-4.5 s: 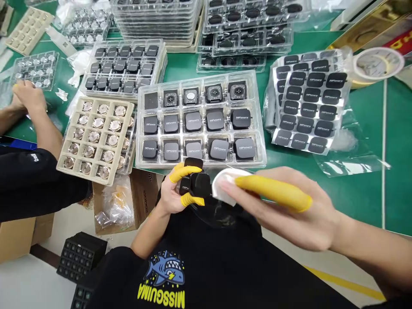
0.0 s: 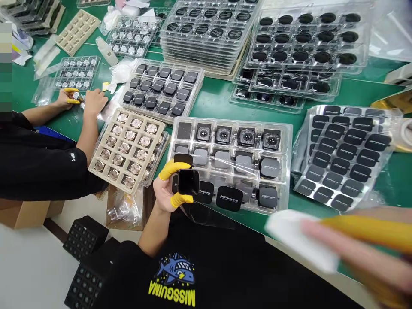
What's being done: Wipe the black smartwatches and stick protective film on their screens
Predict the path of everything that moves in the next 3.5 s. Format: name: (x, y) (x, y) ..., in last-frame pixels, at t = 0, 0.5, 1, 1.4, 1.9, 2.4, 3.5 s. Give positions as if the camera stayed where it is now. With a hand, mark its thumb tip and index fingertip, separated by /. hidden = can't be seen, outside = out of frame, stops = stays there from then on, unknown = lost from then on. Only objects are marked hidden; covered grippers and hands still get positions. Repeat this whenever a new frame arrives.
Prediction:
black smartwatch: (188, 182) (196, 181) (209, 193) (203, 187) (200, 192) (208, 195) (216, 209)
white wiping cloth: (271, 199) (291, 209) (225, 201) (212, 196) (324, 204) hidden hidden
clear strip of black screen films: (206, 196) (214, 198) (224, 222) (220, 220) (216, 210) (223, 212) (241, 206)
black protective screen film: (183, 160) (193, 158) (210, 168) (208, 165) (197, 169) (205, 171) (227, 181)
left hand: (190, 205)/(186, 167) (196, 204)/(194, 166) (213, 223)/(212, 175) (210, 210)/(208, 173) (200, 218)/(198, 175) (209, 223)/(207, 179) (215, 232)/(217, 196)

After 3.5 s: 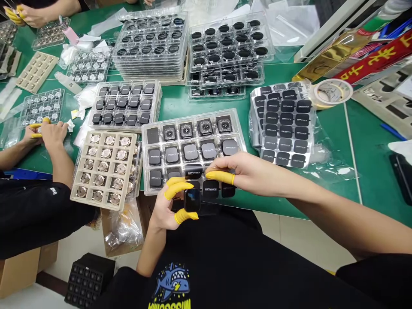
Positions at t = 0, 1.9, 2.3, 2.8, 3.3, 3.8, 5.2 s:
clear strip of black screen films: (211, 190) (213, 169) (209, 197) (208, 204) (209, 203) (208, 202) (203, 196)
black protective screen film: (194, 171) (235, 183) (189, 189) (186, 198) (187, 196) stops
left hand: (196, 220)/(191, 187) (196, 216)/(189, 182) (190, 218)/(187, 179) (191, 221)/(187, 180) stops
right hand: (202, 180)/(210, 185) (235, 179)/(241, 178) (185, 193)/(203, 191) (182, 198)/(198, 194) (189, 192)/(198, 194) (188, 192)/(198, 194) (174, 207)/(193, 192)

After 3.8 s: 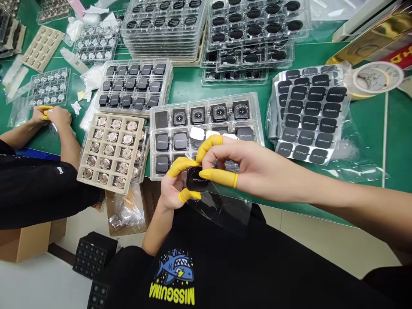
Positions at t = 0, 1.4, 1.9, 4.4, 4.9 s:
black smartwatch: (196, 179) (197, 179) (197, 176) (159, 117) (159, 117)
black smartwatch: (179, 118) (179, 118) (179, 118) (178, 196) (171, 200)
clear strip of black screen films: (218, 189) (212, 182) (209, 173) hidden (164, 184)
black protective screen film: (198, 179) (197, 178) (197, 176) (159, 117) (159, 117)
left hand: (195, 206)/(193, 166) (200, 204)/(193, 167) (200, 196)/(192, 162) unknown
right hand: (198, 176)/(209, 179) (182, 190)/(202, 177) (189, 164)/(205, 174) (159, 220)/(170, 191) (177, 199)/(176, 195)

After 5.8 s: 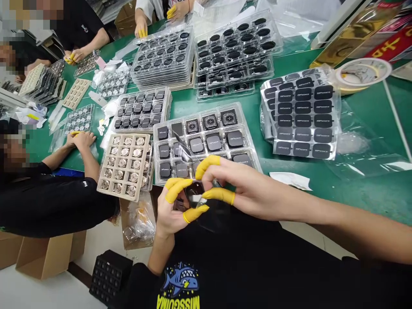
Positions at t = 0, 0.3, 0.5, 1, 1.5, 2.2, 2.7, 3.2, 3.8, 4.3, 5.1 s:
black smartwatch: (195, 192) (202, 188) (206, 185) (216, 179) (217, 166) (214, 168) (212, 170) (213, 171) (209, 172) (211, 176) hidden
white wiping cloth: (290, 179) (290, 179) (290, 179) (290, 179) (289, 177) (204, 184) (254, 139) (233, 190) (218, 175) (223, 179) (212, 179)
clear strip of black screen films: (188, 167) (198, 175) (204, 180) (221, 192) (235, 186) (224, 197) (233, 195) (232, 203) (219, 201) (222, 207) (221, 211)
small clear film: (198, 194) (356, 136) (407, 137) (354, 136) hidden hidden hidden hidden hidden hidden hidden
right hand: (207, 191)/(212, 196) (351, 134)/(379, 137) outside (382, 135)/(411, 127) (295, 180)/(297, 183) (220, 175)/(212, 181) (256, 144)/(255, 146) (254, 168)/(243, 181) (228, 195)/(210, 181) (237, 200)/(215, 191) (223, 195)/(204, 186)

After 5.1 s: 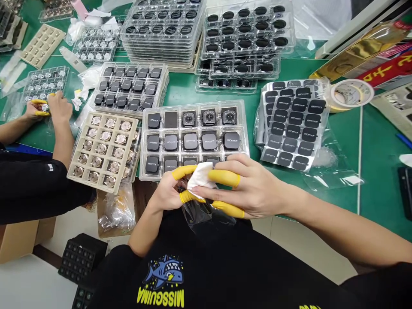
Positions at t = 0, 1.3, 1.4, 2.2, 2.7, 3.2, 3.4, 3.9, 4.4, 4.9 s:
black smartwatch: hidden (193, 181) (194, 182) (186, 182) (189, 187) (187, 183) (187, 182) (187, 180) (191, 190) (185, 198)
white wiping cloth: (201, 180) (230, 178) (222, 183) (229, 159) (197, 178) (205, 186) (195, 184) (215, 172) (195, 175) (278, 182)
left hand: (203, 204)/(203, 170) (196, 207)/(193, 168) (198, 208)/(195, 168) (188, 208)/(184, 169) (193, 209)/(191, 172) (189, 208)/(187, 169) (191, 206)/(193, 172) (190, 202)/(185, 167) (194, 212)/(195, 173) (184, 221)/(183, 181)
right hand: (211, 201)/(192, 190) (235, 186)/(217, 182) (229, 193)/(210, 188) (237, 167)/(217, 162) (205, 196)/(191, 189) (216, 197)/(202, 195) (201, 201)/(189, 194) (221, 180)/(205, 176) (203, 190)/(189, 189) (283, 179)/(273, 179)

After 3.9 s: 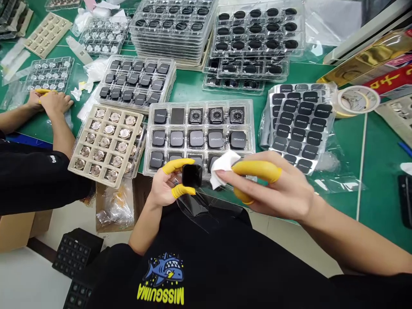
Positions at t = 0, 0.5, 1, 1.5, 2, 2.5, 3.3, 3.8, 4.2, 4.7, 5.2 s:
black smartwatch: (192, 176) (195, 186) (191, 193) (218, 222) (203, 224) (184, 215) (200, 199) (202, 175) (198, 171) (198, 163) (196, 166)
white wiping cloth: (223, 168) (202, 171) (281, 182) (288, 179) stops
clear strip of black screen films: (206, 209) (214, 214) (220, 214) (243, 220) (332, 173) (239, 201) (228, 183) (228, 161) (224, 147) (213, 146) (211, 148)
left hand: (195, 198)/(191, 163) (199, 208)/(200, 170) (190, 216)/(189, 177) (209, 256)/(219, 208) (195, 248)/(204, 208) (179, 239)/(190, 198) (195, 224)/(204, 187) (199, 195)/(203, 163) (196, 191)/(198, 160) (199, 177)/(195, 150) (200, 180)/(194, 155)
right hand: (227, 177)/(213, 171) (209, 186)/(195, 184) (286, 180)/(277, 179) (272, 205)/(233, 218) (340, 193)/(330, 183) (253, 197)/(232, 204) (243, 176)/(232, 184) (245, 165)/(234, 135) (238, 147)/(241, 142) (224, 148)/(226, 137) (229, 144)/(224, 141)

